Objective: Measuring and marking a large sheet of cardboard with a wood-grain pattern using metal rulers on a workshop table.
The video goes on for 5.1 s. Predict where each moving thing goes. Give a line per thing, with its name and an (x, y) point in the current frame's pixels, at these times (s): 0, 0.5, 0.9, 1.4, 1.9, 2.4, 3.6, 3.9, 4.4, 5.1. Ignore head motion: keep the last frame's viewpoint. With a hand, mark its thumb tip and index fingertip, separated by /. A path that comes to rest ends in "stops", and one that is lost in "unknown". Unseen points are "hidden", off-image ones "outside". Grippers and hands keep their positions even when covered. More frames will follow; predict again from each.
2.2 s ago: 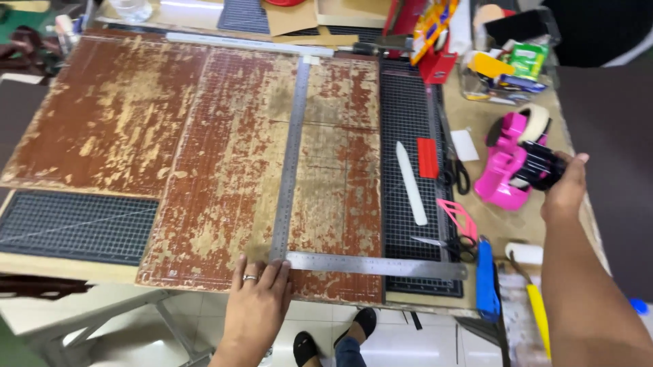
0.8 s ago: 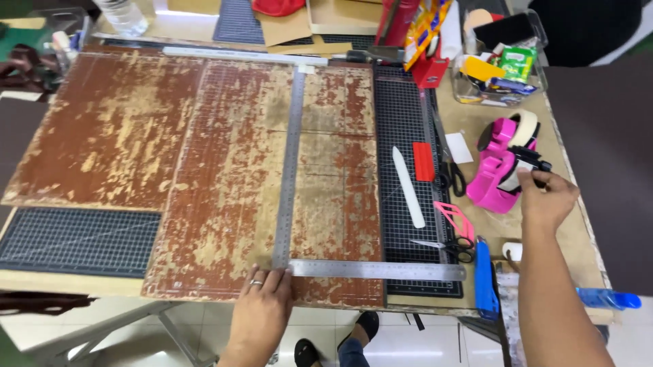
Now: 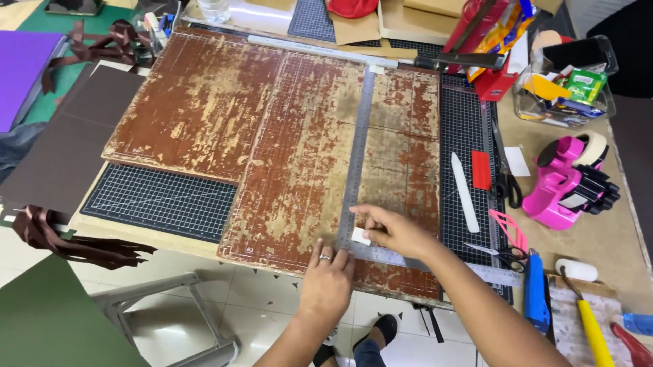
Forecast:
right hand: (366, 236)/(350, 212) (354, 234)/(345, 220) (353, 231)/(345, 222) (352, 232)/(346, 223) (352, 234)/(347, 222) (359, 225)/(364, 217) (374, 232)/(356, 231) (374, 234)/(355, 235) (368, 231)/(352, 233) (368, 236)/(358, 237)

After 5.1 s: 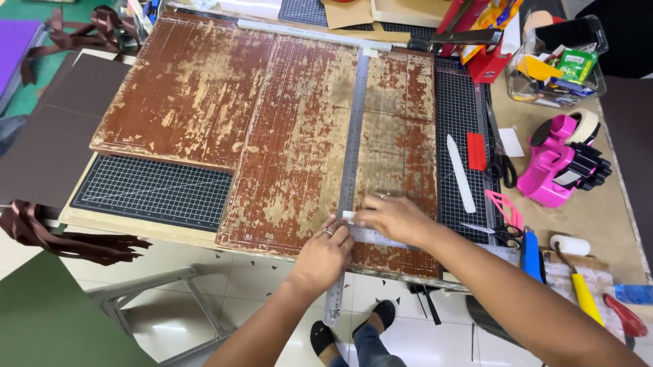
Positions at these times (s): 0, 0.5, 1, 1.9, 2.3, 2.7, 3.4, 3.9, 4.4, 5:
short steel ruler: (437, 245) (437, 245) (437, 245) (437, 245) (432, 248) (452, 156) (440, 136) (436, 135) (435, 137) (440, 133)
left hand: (350, 249)/(351, 240) (349, 247)/(350, 238) (351, 249)/(351, 239) (349, 251)/(352, 239) (357, 245)/(352, 238) (357, 173)/(348, 173) (362, 136)/(349, 132) stops
right hand: (368, 219)/(358, 220) (382, 224)/(358, 218) (385, 225)/(357, 215) (421, 220)/(400, 202) (446, 246)/(454, 218) (459, 157)/(466, 146) (448, 139)/(453, 123) (459, 155)/(456, 138) (459, 154)/(457, 139) (456, 150)/(456, 129)

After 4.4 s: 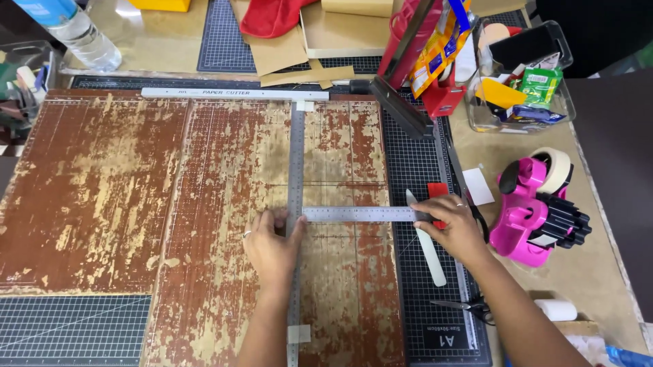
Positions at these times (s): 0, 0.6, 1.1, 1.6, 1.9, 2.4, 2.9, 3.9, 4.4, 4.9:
short steel ruler: (386, 214) (390, 211) (390, 213) (389, 212) (389, 213) (389, 213) (389, 213) (388, 212) (390, 214) (383, 242)
left hand: (304, 223)/(287, 221) (305, 221)/(289, 216) (305, 220)/(289, 215) (303, 223)/(288, 218) (302, 223)/(287, 217) (300, 223)/(288, 218) (300, 222)/(289, 217) (298, 220)/(289, 217) (296, 346)/(289, 331) (310, 345)/(305, 334)
right hand: (417, 225)/(412, 208) (412, 222)/(409, 199) (417, 228)/(413, 225) (408, 215)/(406, 221) (405, 215)/(404, 223) (404, 215)/(403, 223) (403, 217)/(403, 222) (422, 224)/(413, 236) (400, 225)/(405, 202) (403, 273)/(406, 248)

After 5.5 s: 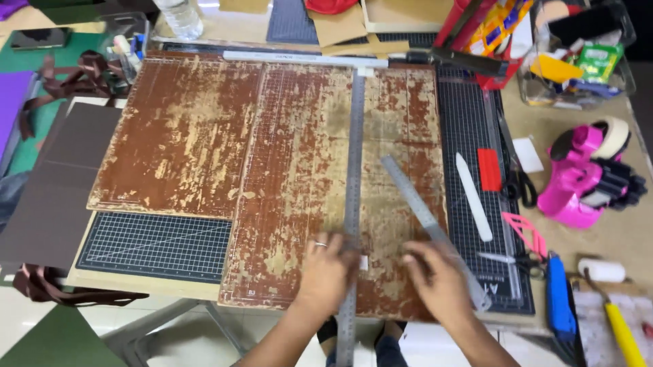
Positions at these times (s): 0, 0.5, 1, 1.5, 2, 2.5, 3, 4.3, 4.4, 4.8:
left hand: (353, 263)/(357, 255) (338, 285)/(337, 271) stops
right hand: (406, 263)/(405, 245) (370, 262)/(368, 253) (364, 265)/(365, 261) (364, 265)/(363, 261) (364, 265)/(366, 256) (367, 266)/(367, 254) (370, 253)/(375, 255) (374, 250)/(375, 251) (369, 255)/(370, 249) (373, 250)/(372, 255)

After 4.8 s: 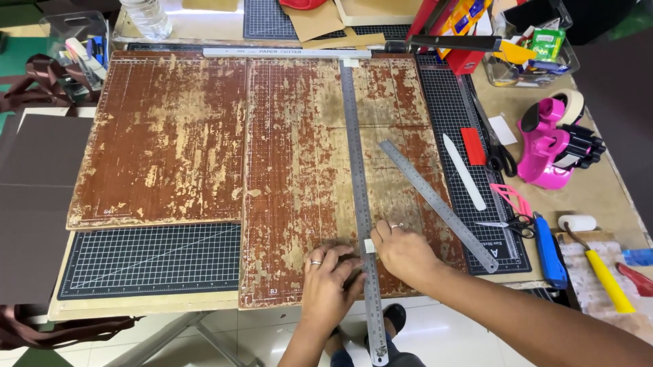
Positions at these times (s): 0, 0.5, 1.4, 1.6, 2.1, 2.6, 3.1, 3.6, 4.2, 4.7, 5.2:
left hand: (366, 276)/(360, 262) (367, 277)/(359, 262) (362, 278)/(357, 265) (363, 279)/(357, 264) (364, 278)/(358, 265) (363, 278)/(358, 264) (365, 279)/(359, 265) (365, 277)/(360, 265) (365, 277)/(362, 259) (370, 270)/(364, 258) (388, 261)/(363, 251)
right hand: (386, 236)/(386, 241) (383, 241)/(386, 242) (386, 254)/(369, 228) (387, 255)/(370, 227) (387, 255)/(372, 224) (384, 250)/(375, 223) (378, 247)/(374, 217) (381, 247)/(370, 213) (381, 247)/(375, 219) (373, 241)/(370, 220) (455, 229)/(476, 208)

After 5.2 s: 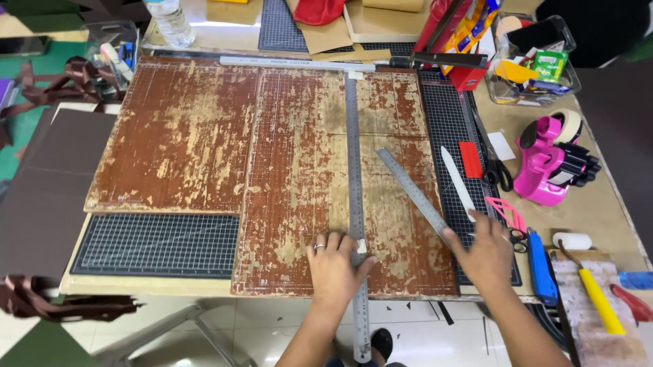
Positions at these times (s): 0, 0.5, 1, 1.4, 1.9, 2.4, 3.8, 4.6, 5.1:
short steel ruler: (431, 214) (458, 241) (445, 252) (449, 255) (444, 253) (443, 253) (453, 252) stops
right hand: (445, 231)/(468, 213) (499, 254)/(502, 253) (480, 254)/(482, 250) (495, 263)/(496, 262) (472, 266)/(461, 264) (462, 265)/(458, 263) (395, 276)/(379, 253) (392, 283)/(375, 257) (389, 280)/(379, 258)

